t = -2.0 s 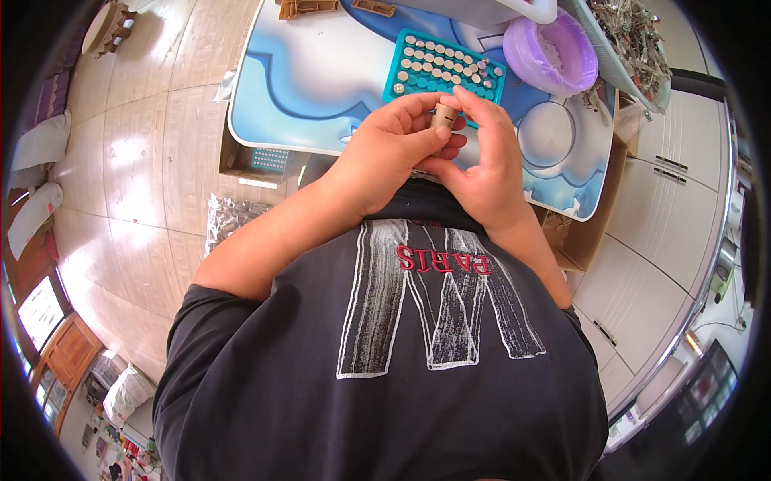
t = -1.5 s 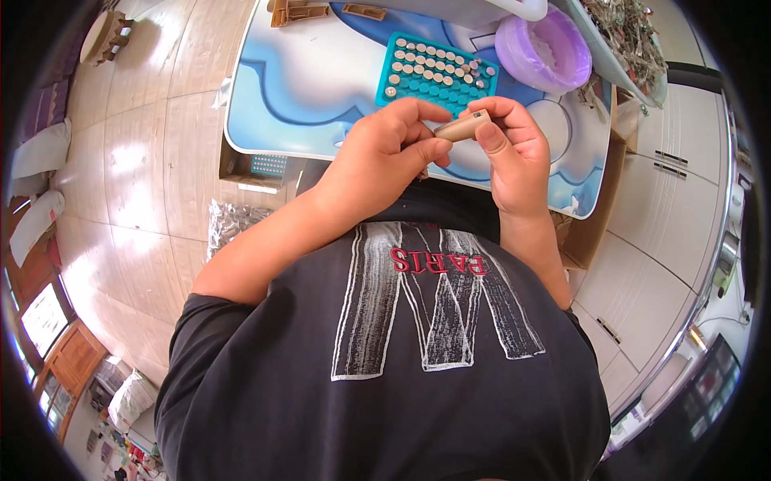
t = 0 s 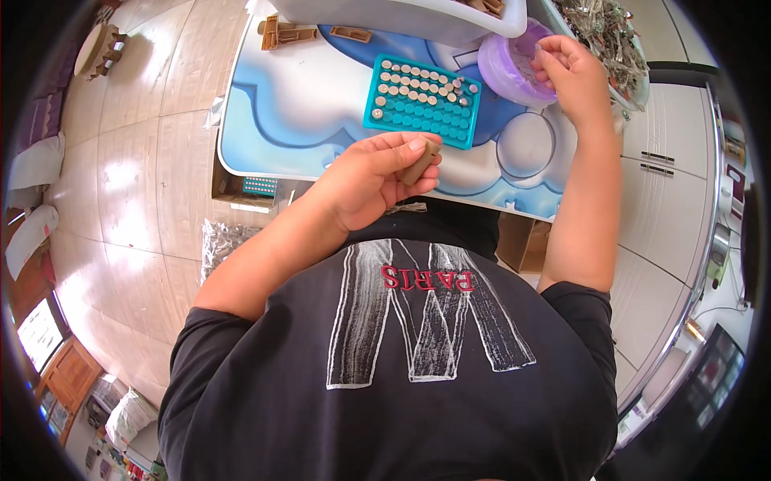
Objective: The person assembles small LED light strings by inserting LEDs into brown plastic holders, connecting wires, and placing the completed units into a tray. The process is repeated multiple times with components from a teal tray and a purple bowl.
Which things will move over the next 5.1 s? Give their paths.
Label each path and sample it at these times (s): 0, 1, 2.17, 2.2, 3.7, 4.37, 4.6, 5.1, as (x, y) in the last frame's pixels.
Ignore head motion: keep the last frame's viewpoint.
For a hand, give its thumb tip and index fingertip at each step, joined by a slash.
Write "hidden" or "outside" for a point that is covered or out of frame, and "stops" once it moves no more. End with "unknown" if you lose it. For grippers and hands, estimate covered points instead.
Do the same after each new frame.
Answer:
brown plastic battery holder with cover: (418, 161) (426, 161) (437, 179) (438, 181) hidden hidden hidden hidden
open brown plastic battery holder: (351, 34) (351, 34) (351, 34) (351, 34) (409, 134) (427, 162) (466, 146) (498, 148)
LED wire string with small circuit board: hidden hidden hidden hidden (568, 141) (582, 135) (561, 151) (519, 164)
silver LED wire string bundle: hidden hidden hidden hidden (562, 117) (566, 129) (545, 149) (528, 153)
left hand: (414, 137)/(436, 143) (417, 134)/(448, 143) (438, 152)/(445, 149) (440, 154)/(445, 152) (439, 136)/(436, 153) (463, 170)/(463, 167) (498, 156)/(492, 157) (523, 156)/(519, 161)
right hand: (534, 50)/(532, 46) (448, 154)/(453, 150) (463, 160)/(458, 136) (470, 160)/(462, 136) (572, 148)/(571, 142) (598, 145)/(595, 136) (596, 170)/(591, 155) (536, 174)/(538, 161)

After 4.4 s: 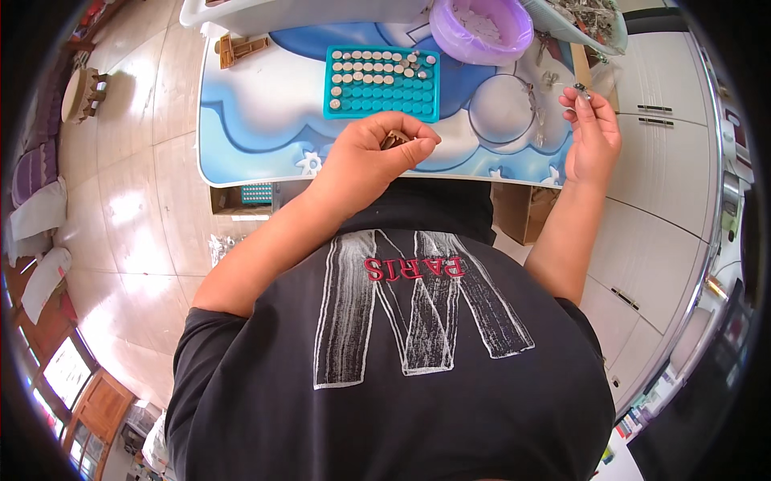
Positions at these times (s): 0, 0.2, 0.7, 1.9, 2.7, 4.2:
open brown plastic battery holder: (393, 141) (434, 119) (475, 116) (478, 120) (480, 129) (352, 138)
LED wire string with small circuit board: (564, 90) (540, 109) (500, 130) (505, 136) (502, 145) (387, 194)
silver LED wire string bundle: (545, 87) (522, 108) (506, 117) (516, 128) (519, 115) (515, 117)
left hand: (431, 143)/(433, 141) (468, 123)/(466, 126) (501, 121)/(500, 127) (502, 124)/(502, 128) (501, 137)/(494, 133) (355, 100)/(387, 117)
right hand: (582, 98)/(578, 90) (581, 123)/(574, 108) (519, 138)/(520, 124) (519, 128)/(520, 114) (527, 129)/(534, 124) (428, 118)/(431, 113)

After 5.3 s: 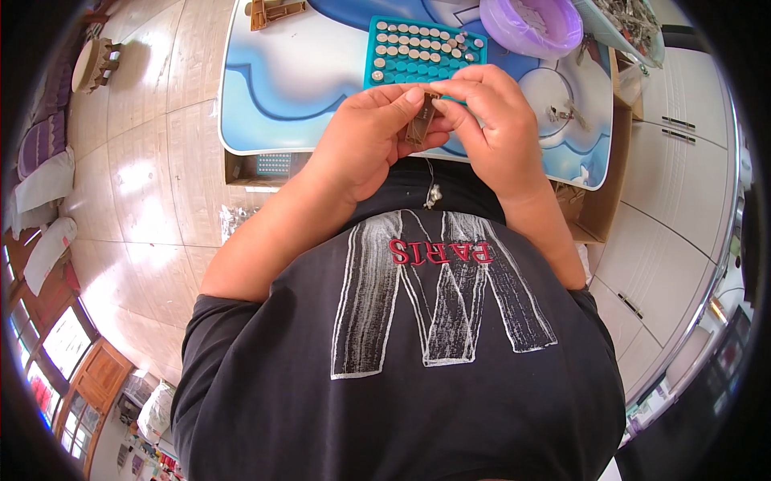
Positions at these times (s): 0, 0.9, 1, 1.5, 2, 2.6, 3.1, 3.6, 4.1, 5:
open brown plastic battery holder: (420, 119) (420, 109) (415, 99) (415, 94) (416, 92) (417, 90) (422, 111) (411, 122) (391, 119) (379, 113)
LED wire string with small circuit board: (432, 190) (450, 184) (429, 179) (423, 179) (411, 171) (415, 175) (412, 176) (398, 182) (383, 175) (373, 173)
silver button battery: hidden hidden hidden hidden hidden hidden hidden (468, 58) (466, 59) (381, 101)
left hand: (417, 87)/(448, 97) (413, 79)/(436, 79) (404, 71)/(427, 69) (402, 65)/(422, 61) (403, 64)/(419, 58) (406, 65)/(422, 59) (412, 83)/(434, 78) (407, 104)/(423, 94) (384, 102)/(397, 92) (369, 102)/(384, 93)
right hand: (442, 107)/(444, 92) (436, 121)/(455, 102) (427, 138)/(443, 121) (422, 137)/(432, 118) (418, 130)/(428, 113) (419, 127)/(419, 111) (435, 116)/(437, 99) (469, 76)/(470, 69) (472, 66)/(477, 61) (393, 101)/(394, 89)

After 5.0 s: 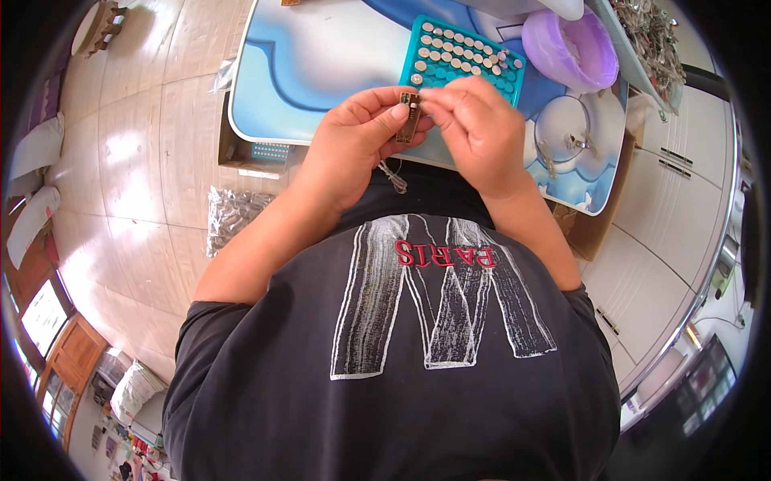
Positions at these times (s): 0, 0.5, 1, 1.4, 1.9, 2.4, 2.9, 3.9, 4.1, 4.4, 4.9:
open brown plastic battery holder: (408, 117) (402, 112) (404, 111) (404, 112) (404, 113) (405, 112) (405, 112) (425, 124) (416, 115) (412, 114) (428, 121)
LED wire string with small circuit board: (394, 178) (392, 175) (394, 175) (394, 176) (394, 177) (394, 177) (394, 176) (410, 183) (404, 177) (395, 176) (404, 182)
silver button battery: (417, 79) (416, 87) (408, 98) (408, 98) (408, 99) (409, 99) (408, 97) hidden hidden hidden hidden
silver button battery: (420, 65) (420, 65) hidden hidden hidden (414, 80) (414, 90) hidden hidden hidden hidden
left hand: (401, 104)/(416, 96) (394, 97)/(409, 93) (398, 97)/(412, 92) (398, 97)/(414, 90) (396, 97)/(413, 92) (397, 97)/(413, 92) (397, 97)/(414, 90) (424, 100)/(434, 98) (422, 94)/(427, 91) (413, 88)/(428, 94) (428, 93)/(444, 97)
right hand: (427, 108)/(431, 95) (428, 92)/(433, 86) (434, 71)/(434, 61) (435, 72)/(433, 62) (428, 84)/(431, 71) (428, 80)/(437, 71) (426, 96)/(433, 89) (446, 112)/(446, 106) (440, 108)/(444, 100) (496, 51)/(504, 46) outside

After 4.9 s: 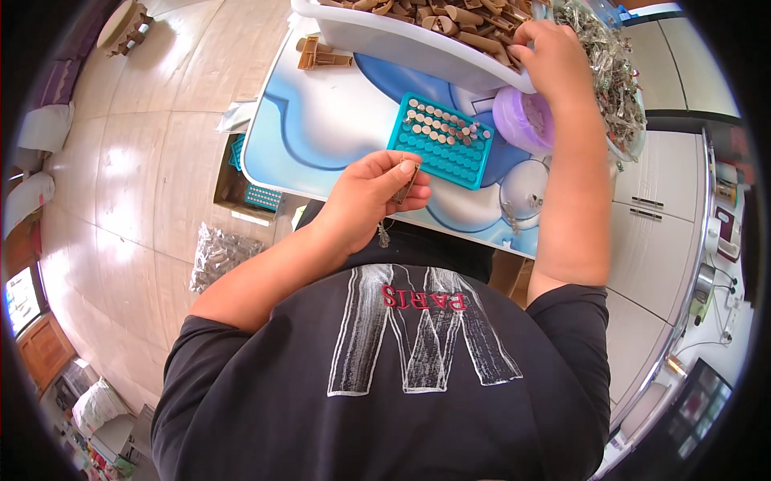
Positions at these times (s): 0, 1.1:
open brown plastic battery holder: (406, 184) (422, 187)
LED wire string with small circuit board: (383, 236) (401, 244)
brown plastic cover: (516, 51) (487, 203)
right hand: (517, 47)/(522, 32) (486, 221)/(490, 179)

